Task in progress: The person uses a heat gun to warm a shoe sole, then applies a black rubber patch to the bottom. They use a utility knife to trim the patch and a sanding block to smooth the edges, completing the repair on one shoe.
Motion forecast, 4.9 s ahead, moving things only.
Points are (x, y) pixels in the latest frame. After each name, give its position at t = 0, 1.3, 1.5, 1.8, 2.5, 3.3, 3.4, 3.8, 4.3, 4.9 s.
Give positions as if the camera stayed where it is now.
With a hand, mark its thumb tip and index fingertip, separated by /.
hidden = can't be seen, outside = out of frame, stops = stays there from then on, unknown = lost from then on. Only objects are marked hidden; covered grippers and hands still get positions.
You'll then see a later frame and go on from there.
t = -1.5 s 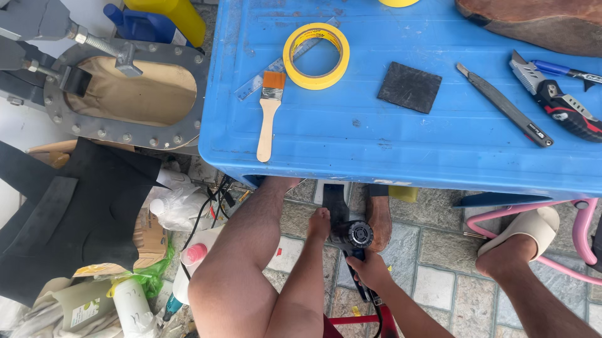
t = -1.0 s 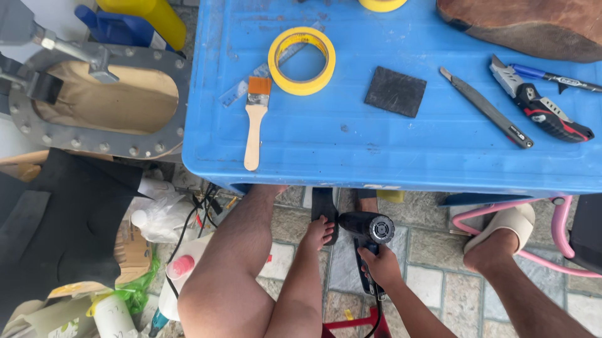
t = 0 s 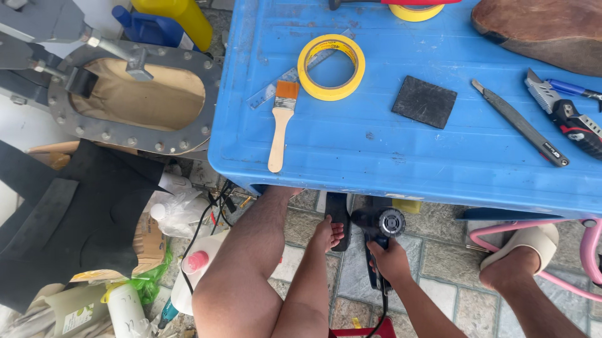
dark blue heat gun: (381, 230) (374, 251) (381, 234) (378, 214) (415, 238) (417, 280) (421, 281) (439, 257) (419, 234) (415, 285)
left hand: (330, 210)/(344, 222) (333, 212)/(339, 222) (334, 213)/(343, 221) (325, 210)/(336, 220) (351, 196)/(343, 189) (377, 204)/(376, 195) (377, 205)/(377, 196) (377, 202)/(376, 195) (369, 198)/(368, 190) (362, 204)/(360, 195)
right hand: (369, 241)/(374, 247) (365, 267)/(370, 271) (369, 245)/(372, 252) (365, 221)/(368, 225) (401, 250)/(404, 254) (405, 295)/(411, 297) (410, 296)/(414, 299) (423, 266)/(427, 272) (403, 245)/(406, 249) (403, 299)/(405, 303)

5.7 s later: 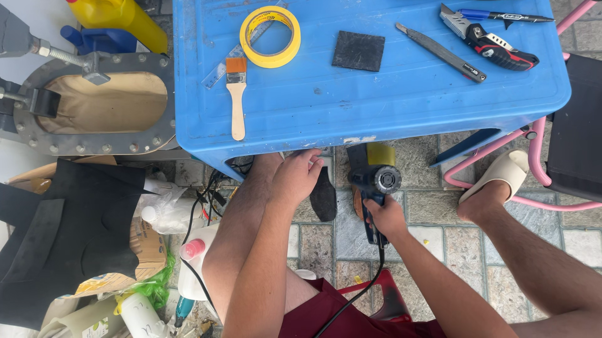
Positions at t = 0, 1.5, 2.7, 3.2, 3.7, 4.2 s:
dark blue heat gun: (377, 187) (368, 203) (371, 192) (374, 231) (400, 221) (410, 223)
left hand: (321, 162)/(319, 153) (320, 167)/(317, 157) (318, 166)/(314, 156) (321, 167)/(317, 155) (326, 172)/(323, 161) (358, 198)/(365, 173)
right hand: (366, 201)/(371, 204) (362, 219)/(370, 222) (366, 208)/(374, 211) (373, 246)/(383, 245) (393, 237)/(400, 241) (400, 239)/(406, 245)

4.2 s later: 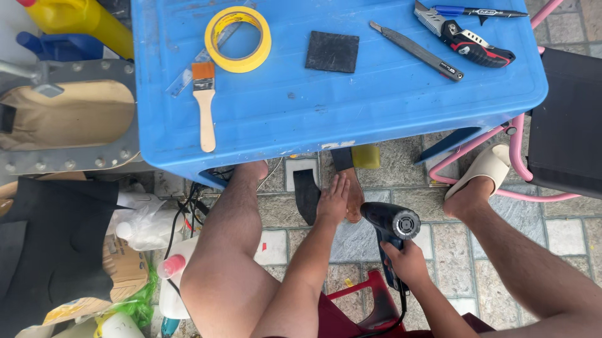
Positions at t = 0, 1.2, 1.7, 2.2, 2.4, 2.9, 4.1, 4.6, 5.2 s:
dark blue heat gun: (393, 227) (387, 235) (385, 233) (387, 234) (391, 228) (392, 203) (368, 230) (395, 212) (362, 203)
left hand: (342, 202)/(348, 177) (350, 211)/(354, 178) (341, 197)/(353, 184) (335, 198)/(354, 185) (337, 197)/(354, 185) (337, 200)/(349, 186) (319, 204)/(332, 193) (340, 216)/(339, 217) (304, 203)/(306, 200)
right hand: (384, 244)/(390, 250) (377, 252)/(384, 261) (376, 250)/(380, 258) (377, 251)/(383, 257) (382, 244)/(387, 250) (382, 217)/(384, 223) (362, 247)/(369, 249) (383, 227)/(389, 233) (354, 221)/(362, 225)

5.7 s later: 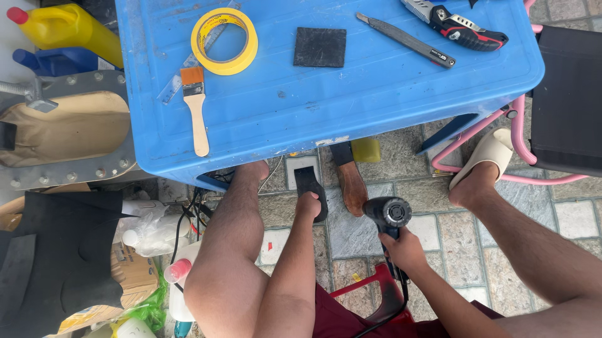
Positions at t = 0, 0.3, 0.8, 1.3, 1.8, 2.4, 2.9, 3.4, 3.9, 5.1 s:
dark blue heat gun: (388, 218) (386, 189) (375, 216) (373, 216) (395, 246) (392, 249) (378, 242) stops
black rubber half-sole patch: (311, 192) (313, 192) (313, 193) (309, 188) (311, 190) (319, 189) (344, 196) (417, 198) (403, 210) (276, 335)
brown shoe with black heel: (350, 180) (350, 180) (350, 180) (350, 180) (350, 180) (350, 180) (350, 180) (362, 180) (365, 189) outside
left hand: (315, 201)/(316, 197) (315, 200)/(317, 195) (315, 201)/(320, 194) (361, 178)/(357, 202) (331, 200)/(295, 192) (332, 200)/(296, 185) (333, 179)/(358, 187) (360, 174)/(332, 172) (364, 188)/(348, 178) (243, 317)/(233, 301)
right hand: (381, 235)/(388, 239) (378, 204)/(385, 212) (371, 237)/(382, 235) (374, 246)/(390, 218) (380, 263)/(395, 237) (367, 261)/(386, 247) (379, 197)/(372, 193) (427, 181)/(420, 180) (410, 188)/(403, 182) (280, 290)/(271, 282)

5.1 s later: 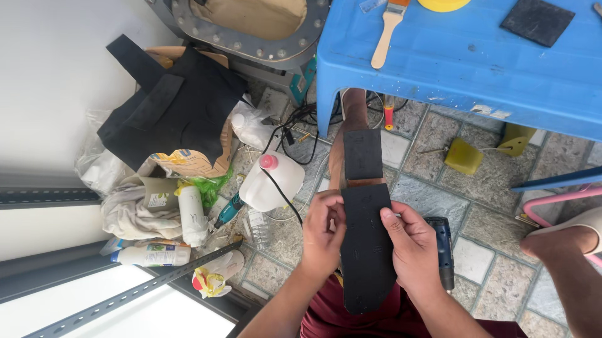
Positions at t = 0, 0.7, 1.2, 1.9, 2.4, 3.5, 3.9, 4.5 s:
black rubber half-sole patch: (367, 248) (367, 237) (364, 232) (357, 225) stops
brown shoe with black heel: (363, 186) (365, 157) (369, 144) (370, 135) (374, 140) (378, 138) stops
left hand: (341, 219)/(343, 200) (349, 208)/(348, 208) (353, 191)/(355, 198) (351, 184)/(349, 197) (351, 185)/(351, 195) (352, 185)/(352, 193) (352, 183)/(351, 194) (354, 178)/(351, 192)
right hand: (388, 215)/(378, 205) (389, 212)/(396, 198) (385, 211)/(394, 197) (379, 213)/(386, 192) stops

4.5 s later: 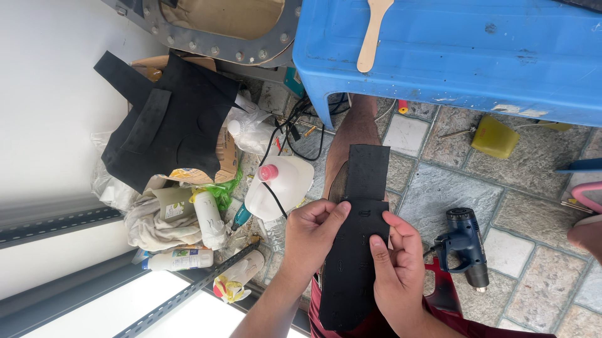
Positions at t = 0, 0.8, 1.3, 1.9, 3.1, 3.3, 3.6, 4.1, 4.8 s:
black rubber half-sole patch: (352, 264) (347, 268) (351, 272) (344, 273) (340, 272) (339, 271) (336, 269) (340, 272) (384, 282)
brown shoe with black heel: (363, 194) (360, 198) (362, 202) (352, 202) (350, 202) (348, 201) (351, 199) (354, 200) (354, 217)
left hand: (346, 205)/(344, 221) (354, 182)/(334, 147) (364, 191)/(365, 140) (354, 213)/(337, 147) (345, 210)/(341, 163) (354, 210)/(340, 162) (357, 207)/(338, 161) (365, 206)/(353, 156) (328, 184)/(342, 168)
right hand: (375, 241)/(384, 215) (370, 244)/(379, 218) (375, 247)/(381, 221) (365, 249)/(370, 221) (362, 246)/(368, 218) (360, 245)/(367, 217) (357, 242)/(364, 213) (361, 244)/(370, 216) (382, 238)/(372, 213)

